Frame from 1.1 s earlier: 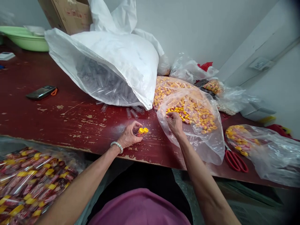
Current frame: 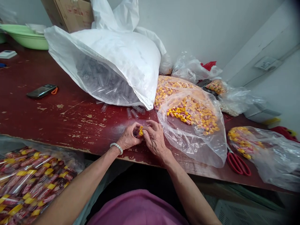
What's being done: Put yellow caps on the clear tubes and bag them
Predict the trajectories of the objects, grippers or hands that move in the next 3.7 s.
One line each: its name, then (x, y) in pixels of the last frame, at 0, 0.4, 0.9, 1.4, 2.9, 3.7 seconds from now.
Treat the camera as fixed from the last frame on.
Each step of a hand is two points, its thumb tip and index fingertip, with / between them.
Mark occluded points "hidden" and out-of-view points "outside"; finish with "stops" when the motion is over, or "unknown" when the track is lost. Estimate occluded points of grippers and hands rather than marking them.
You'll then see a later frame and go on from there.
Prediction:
yellow cap with pink stem: hidden hidden hidden hidden (165, 118) (137, 128)
right hand: (144, 130)/(141, 129) (170, 115)/(167, 113) (173, 118)/(170, 112) (148, 127)/(140, 122) (164, 120)/(163, 116) (135, 143)/(135, 134)

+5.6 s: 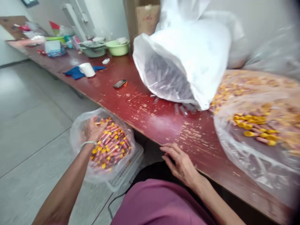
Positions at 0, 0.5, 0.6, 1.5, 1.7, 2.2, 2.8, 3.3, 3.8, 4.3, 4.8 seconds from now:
second bunch of clear tubes: hidden hidden hidden (183, 120) (185, 121) (191, 123) (190, 121) (183, 120) (174, 112) (174, 111) (169, 108)
left hand: (107, 122)/(99, 116) (171, 108)/(182, 105) (176, 109)/(193, 104) (172, 118)/(185, 109) (171, 117)/(184, 112) (181, 120)/(198, 115) (189, 126)/(191, 121) (189, 128)/(190, 122) (180, 115)/(178, 108) (183, 115)/(177, 108) (179, 111)/(172, 105)
right hand: (166, 157)/(161, 150) (200, 123)/(200, 114) (203, 121)/(202, 111) (194, 119)/(192, 118) (198, 122)/(197, 119) (195, 126)/(193, 116) (200, 125)/(200, 117) (188, 119)/(187, 110) (192, 111)/(194, 108) (182, 118)/(180, 114) (186, 105)/(190, 103)

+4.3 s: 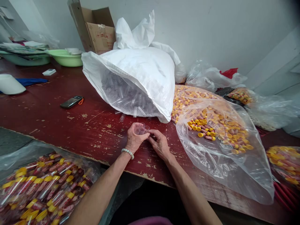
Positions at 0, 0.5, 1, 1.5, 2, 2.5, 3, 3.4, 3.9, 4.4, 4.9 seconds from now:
second bunch of clear tubes: (140, 130) (135, 127) (151, 139) (157, 146) (160, 147) stops
yellow cap with pink stem: hidden hidden hidden hidden hidden (208, 139) (171, 139) (166, 138) stops
yellow cap with pink stem: hidden hidden hidden hidden hidden hidden hidden hidden hidden (184, 151) (169, 151)
left hand: (149, 133)/(142, 126) (144, 129)/(137, 123) (156, 149)/(154, 138) (162, 152)/(159, 143) (166, 154)/(164, 145) (167, 155)/(165, 145) (166, 157)/(166, 148) (165, 156)/(165, 147) stops
right hand: (149, 136)/(147, 132) (151, 120)/(155, 117) (159, 138)/(159, 129) (165, 141)/(162, 132) (207, 137)/(202, 131) (204, 139)/(200, 133) (178, 142)/(169, 133) (174, 148)/(165, 140) (203, 138)/(197, 134) (187, 148)/(182, 145) (179, 163)/(168, 153)

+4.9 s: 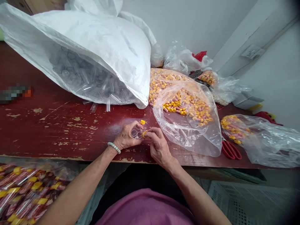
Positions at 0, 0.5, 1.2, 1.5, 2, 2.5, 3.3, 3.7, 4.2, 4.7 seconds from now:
yellow cap with pink stem: hidden hidden (159, 121) (145, 122) (142, 129) stops
yellow cap with pink stem: hidden hidden hidden hidden hidden hidden hidden hidden (172, 107) (139, 131)
right hand: (154, 143)/(143, 136) (165, 109)/(165, 106) (161, 123)/(161, 121) (145, 125)/(145, 123) (141, 136)/(141, 132) (167, 110)/(167, 109) (148, 131)/(138, 125) (171, 110)/(168, 107) (172, 109)/(171, 108) (147, 135)/(137, 132)

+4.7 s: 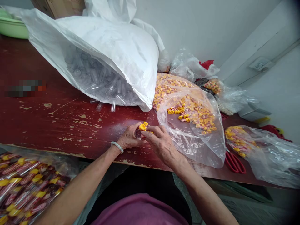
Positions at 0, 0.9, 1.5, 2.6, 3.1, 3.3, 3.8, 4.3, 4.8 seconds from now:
second bunch of clear tubes: (141, 131) (142, 132) (143, 132) (141, 129) (134, 143) (134, 145) (122, 150) (109, 160) (102, 168)
yellow cap with pink stem: hidden hidden (181, 114) (136, 130) hidden hidden hidden hidden hidden
left hand: (146, 140)/(143, 133) (146, 139)/(144, 130) (146, 139)/(146, 129) (146, 138)/(143, 129) (143, 153)/(144, 141) (143, 154)/(144, 145) (123, 154)/(130, 144) (110, 167)/(118, 152) (106, 168)/(112, 158)
right hand: (150, 138)/(141, 135) (166, 128)/(158, 123) (181, 117)/(180, 114) (156, 135)/(148, 124) (136, 160)/(133, 131) (136, 161)/(132, 135) (132, 163)/(134, 135) (117, 173)/(117, 148) (99, 193)/(100, 153)

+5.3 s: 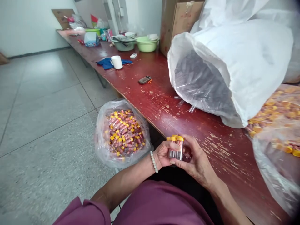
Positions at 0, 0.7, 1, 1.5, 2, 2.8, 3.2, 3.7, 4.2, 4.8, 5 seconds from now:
second bunch of clear tubes: (175, 148) (127, 124) hidden hidden hidden hidden hidden hidden hidden hidden hidden
clear tube: hidden hidden hidden hidden hidden (179, 110) (176, 107) (176, 107) (168, 110) (167, 113) (164, 115)
clear tube: hidden hidden hidden hidden hidden hidden (203, 109) (202, 110) (198, 128) (208, 135) (210, 135)
left hand: (179, 149)/(185, 146) (133, 129)/(130, 124) (126, 122)/(120, 117) (124, 117)/(120, 114) (177, 106)/(181, 100) (180, 113)/(180, 105) (175, 93)/(168, 86) (174, 102)/(173, 97) (170, 112)/(171, 106) (170, 115)/(169, 114) (165, 116)/(167, 115)
right hand: (173, 159)/(179, 136) (174, 151)/(174, 139) (175, 151)/(174, 140) (176, 151)/(175, 144) (209, 130)/(208, 123) (203, 116)/(204, 110) (192, 118)/(199, 108) (191, 120)/(199, 110) (200, 132)/(201, 127) (209, 139)/(209, 132) (209, 140)/(211, 134)

